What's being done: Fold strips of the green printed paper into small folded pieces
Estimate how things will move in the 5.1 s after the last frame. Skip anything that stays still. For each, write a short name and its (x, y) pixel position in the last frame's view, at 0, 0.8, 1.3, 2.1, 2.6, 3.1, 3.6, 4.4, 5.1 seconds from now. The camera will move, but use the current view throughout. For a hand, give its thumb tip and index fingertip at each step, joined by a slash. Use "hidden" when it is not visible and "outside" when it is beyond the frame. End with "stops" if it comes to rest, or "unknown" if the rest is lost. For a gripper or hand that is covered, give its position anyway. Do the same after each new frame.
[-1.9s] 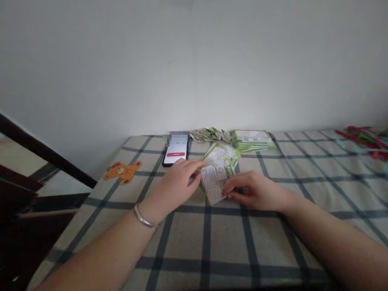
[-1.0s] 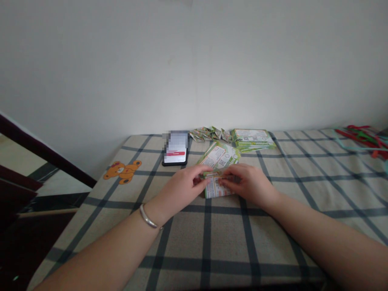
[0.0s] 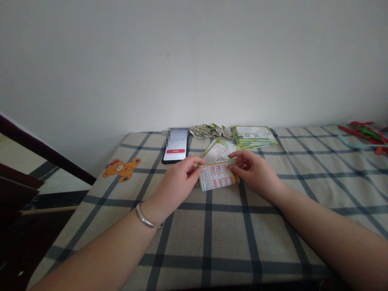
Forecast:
left hand: (201, 169)/(205, 164) (205, 169)/(206, 162) (204, 166)/(205, 163) (203, 171)/(205, 169) (203, 173)/(205, 172) (203, 173)/(204, 170) (204, 173)/(207, 173) (208, 185)/(208, 182) (205, 186)/(214, 192)
right hand: (230, 166)/(228, 158) (231, 165)/(229, 159) (229, 165)/(229, 159) (230, 170)/(226, 167) (228, 170)/(224, 168) (228, 171)/(224, 167) (228, 174)/(223, 175) (223, 182)/(224, 176) (222, 183)/(223, 177)

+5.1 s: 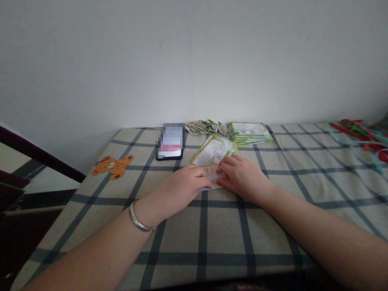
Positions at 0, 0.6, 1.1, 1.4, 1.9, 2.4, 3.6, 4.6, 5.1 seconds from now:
left hand: (201, 185)/(210, 190) (201, 191)/(212, 193) (201, 191)/(207, 195) (203, 191)/(208, 193) (201, 190)/(207, 193) (201, 191)/(206, 193) (208, 184)/(209, 186) (195, 183)/(203, 187) (188, 182)/(199, 188)
right hand: (218, 180)/(219, 175) (218, 182)/(216, 182) (217, 192)/(216, 193) (218, 191)/(222, 193) (231, 189)/(232, 193) (236, 188)/(236, 193) (224, 184)/(216, 187) (227, 185)/(220, 188) (233, 183)/(229, 188)

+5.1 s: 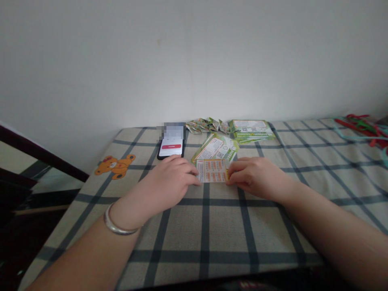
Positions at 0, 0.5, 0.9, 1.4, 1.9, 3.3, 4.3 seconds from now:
left hand: (189, 181)/(201, 187) (184, 181)/(196, 187) (192, 181)/(195, 183) (196, 180)/(194, 180) (195, 178)/(193, 179) (197, 174)/(201, 172) (208, 180)/(213, 170)
right hand: (236, 181)/(231, 187) (240, 180)/(235, 190) (240, 180)/(233, 186) (232, 184)/(225, 180) (234, 177)/(226, 178) (223, 195)/(211, 192) (218, 183)/(218, 180)

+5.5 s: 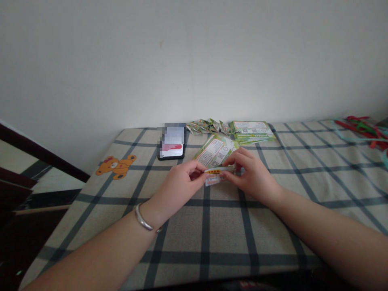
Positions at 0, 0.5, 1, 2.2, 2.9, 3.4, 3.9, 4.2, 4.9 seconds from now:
right hand: (223, 172)/(225, 168) (223, 170)/(224, 167) (222, 169)/(225, 170) (220, 171)/(221, 169) (222, 168)/(223, 171) (225, 165)/(227, 168) (225, 168)/(226, 170) (222, 173)/(223, 176) (220, 174)/(221, 170)

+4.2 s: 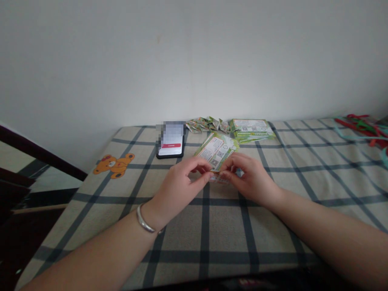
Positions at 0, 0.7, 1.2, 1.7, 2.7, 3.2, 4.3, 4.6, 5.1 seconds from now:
green printed paper leaflet: (217, 175) (215, 174) (213, 171) (214, 171) (213, 174) (213, 175) (208, 177) (206, 176) (205, 176)
left hand: (210, 174)/(211, 170) (205, 168)/(207, 170) (204, 166)/(205, 164) (204, 168)/(204, 165) (202, 170)/(204, 168) (200, 171)/(203, 166) (203, 176)/(204, 176) (201, 177)/(203, 178) (200, 178)/(201, 178)
right hand: (223, 172)/(224, 175) (220, 172)/(222, 169) (222, 169)/(224, 165) (221, 168)/(222, 165) (220, 170)/(221, 168) (220, 170)/(220, 168) (215, 186)/(209, 185) (213, 186)/(205, 184) (215, 186)/(205, 186)

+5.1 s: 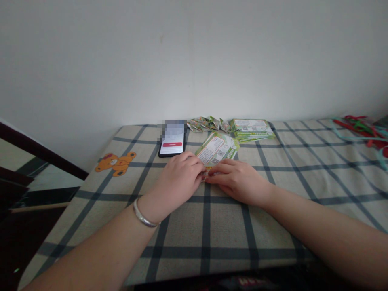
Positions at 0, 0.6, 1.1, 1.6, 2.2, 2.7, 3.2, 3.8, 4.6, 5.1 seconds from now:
green printed paper leaflet: (207, 173) (208, 172) (208, 172) (210, 174) (212, 174) (213, 174) (213, 174) (213, 173) (214, 173) (217, 170)
left hand: (202, 175)/(203, 174) (203, 175)/(203, 172) (202, 176)/(202, 172) (203, 176)/(201, 172) (204, 178)/(201, 174) (204, 178)/(203, 177) (201, 178)/(202, 177) (199, 177)/(204, 166) (200, 172)/(212, 164) (205, 173)/(217, 170)
right hand: (217, 182)/(207, 182) (218, 183)/(207, 182) (216, 184)/(206, 182) (221, 185)/(215, 185) (228, 185)/(223, 186) (232, 183)/(225, 185) (234, 184)/(228, 187) (223, 179)/(216, 167) (224, 172)/(217, 162) (229, 165)/(222, 165)

